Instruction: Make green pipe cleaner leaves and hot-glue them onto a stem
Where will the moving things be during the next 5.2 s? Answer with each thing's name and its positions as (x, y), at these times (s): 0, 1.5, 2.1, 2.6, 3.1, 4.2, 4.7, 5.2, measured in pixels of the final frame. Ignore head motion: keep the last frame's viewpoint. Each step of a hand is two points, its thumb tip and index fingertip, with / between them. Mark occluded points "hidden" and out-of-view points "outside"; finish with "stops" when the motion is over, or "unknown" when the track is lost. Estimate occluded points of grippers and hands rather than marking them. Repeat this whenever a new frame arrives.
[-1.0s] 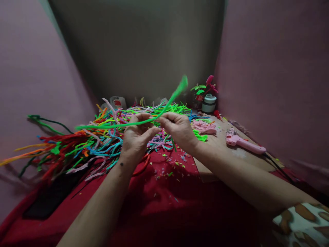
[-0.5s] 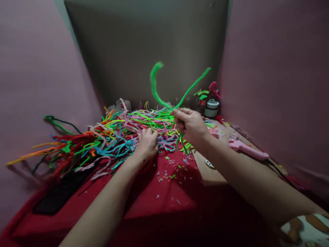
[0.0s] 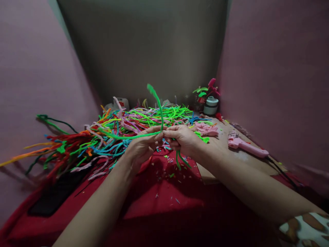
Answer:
green pipe cleaner leaf: (162, 132) (158, 135) (151, 138) (148, 142) (156, 138) (154, 141) (160, 138) (163, 139)
left hand: (163, 134)/(164, 129) (157, 129)/(155, 134) (137, 122)/(134, 125) (138, 123)/(133, 125) (160, 133)/(157, 135) (135, 122)/(135, 124) (140, 121)/(137, 124) (164, 141)/(165, 137)
right hand: (162, 132)/(168, 137) (161, 139)/(161, 146) (159, 146)/(154, 152) (162, 154)/(151, 159) (157, 143)/(159, 146) (158, 146)/(163, 149) (162, 142)/(166, 145) (166, 141)/(167, 143)

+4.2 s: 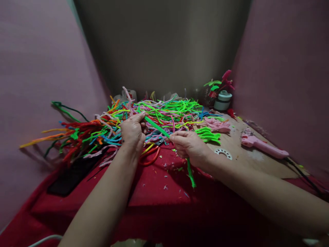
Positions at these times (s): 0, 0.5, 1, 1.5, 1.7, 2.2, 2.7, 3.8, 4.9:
green pipe cleaner leaf: (164, 133) (171, 130) (173, 131) (173, 129) (173, 129) (175, 128) (174, 133) (172, 130) (176, 124)
left hand: (145, 113)/(145, 114) (151, 111)/(147, 114) (175, 134)/(176, 129) (171, 130)/(170, 133) (171, 132)/(169, 137) (175, 131)/(176, 128) (171, 132)/(175, 131) (175, 133)/(171, 136) (177, 123)/(172, 131)
right hand: (169, 138)/(173, 142) (173, 134)/(176, 138) (176, 133)/(178, 136) (174, 132)/(177, 137) (175, 131)/(177, 138) (177, 129)/(183, 134) (178, 136)/(184, 137) (179, 135)/(177, 141) (179, 126)/(182, 136)

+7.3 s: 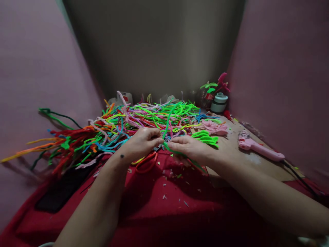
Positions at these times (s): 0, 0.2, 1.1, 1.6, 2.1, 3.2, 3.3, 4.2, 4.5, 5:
green pipe cleaner leaf: (168, 146) (176, 157) (182, 153) (179, 152) (176, 154) (169, 144) (170, 145) (169, 144) (169, 143) (174, 151)
left hand: (165, 141)/(160, 146) (166, 143)/(162, 149) (167, 132)/(167, 135) (169, 132)/(168, 135) (167, 131)/(166, 135) (165, 128)/(157, 136) (165, 129)/(157, 135) (162, 128)/(158, 132) (170, 133)/(162, 138) (170, 131)/(164, 135)
right hand: (167, 145)/(166, 151) (171, 138)/(166, 135) (168, 140)/(169, 148) (168, 139)/(170, 147) (167, 149)/(168, 152) (170, 153)/(165, 154) (171, 153)/(165, 154) (171, 150)/(169, 156) (171, 150)/(167, 153) (169, 148)/(169, 152)

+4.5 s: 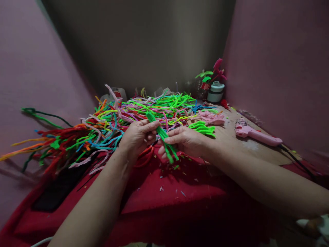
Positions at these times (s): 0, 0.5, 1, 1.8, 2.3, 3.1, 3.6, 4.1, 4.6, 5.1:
green pipe cleaner leaf: (162, 135) (168, 143) (177, 148) (171, 141) (163, 136) (163, 132) (171, 145) (163, 136) (156, 142) (156, 142)
left hand: (162, 124)/(154, 131) (163, 123)/(156, 127) (167, 126)/(161, 131) (169, 128)/(163, 134) (162, 125)/(152, 132) unknown
right hand: (165, 142)/(161, 145) (163, 140)/(163, 144) (163, 138)/(165, 141) (165, 140)/(166, 143) (165, 144)/(163, 146) (168, 140)/(168, 142) (171, 148)/(174, 151) (175, 119)/(173, 121) (170, 129)/(174, 125) (170, 132)/(169, 133)

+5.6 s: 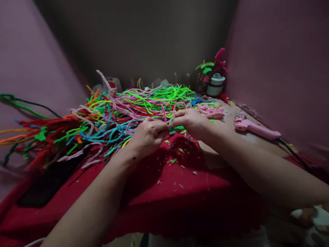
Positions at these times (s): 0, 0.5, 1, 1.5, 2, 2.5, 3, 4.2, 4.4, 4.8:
green pipe cleaner leaf: (170, 126) (164, 115) (170, 124) (161, 116) (151, 106) (155, 117) (152, 122) (165, 131) (165, 131) (166, 127)
left hand: (166, 131)/(168, 136) (163, 120)/(165, 123) (167, 130)/(170, 133) (164, 128)/(167, 132) (164, 116)/(161, 123) (157, 111)/(153, 117) (150, 111)/(145, 116) (162, 117)/(156, 125) (160, 117)/(154, 126) (160, 111)/(151, 120)
right hand: (172, 126)/(173, 126) (168, 120)/(170, 125) (171, 125)/(172, 126) (169, 132)/(173, 136) (166, 121)/(169, 130) (165, 131)/(170, 138) (165, 135)/(174, 141) (158, 127)/(161, 135) (158, 129)/(163, 138) (160, 125)/(162, 132)

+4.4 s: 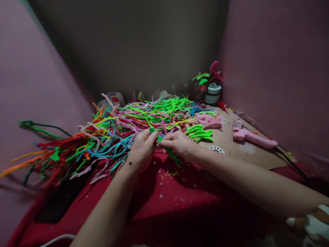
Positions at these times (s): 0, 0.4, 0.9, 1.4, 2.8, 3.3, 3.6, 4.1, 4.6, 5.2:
green pipe cleaner leaf: (165, 146) (166, 143) (161, 136) (170, 145) (171, 144) (161, 140) (160, 136) (157, 126) (157, 112) (194, 128)
left hand: (160, 133)/(155, 142) (160, 128)/(152, 137) (154, 120)/(156, 122) (166, 127)/(166, 125) (165, 127)/(162, 128) (155, 123)/(153, 125) (154, 123)/(149, 125) (165, 128)/(159, 136) (168, 122)/(165, 129) (184, 119)/(180, 124)
right hand: (159, 144)/(164, 152) (160, 141)/(162, 147) (163, 141)/(162, 146) (166, 134)/(168, 133) (166, 134)/(165, 138) (164, 144)/(163, 148) (163, 147)/(163, 150) (165, 143)/(163, 146) (163, 141)/(162, 146) (158, 180)/(163, 184)

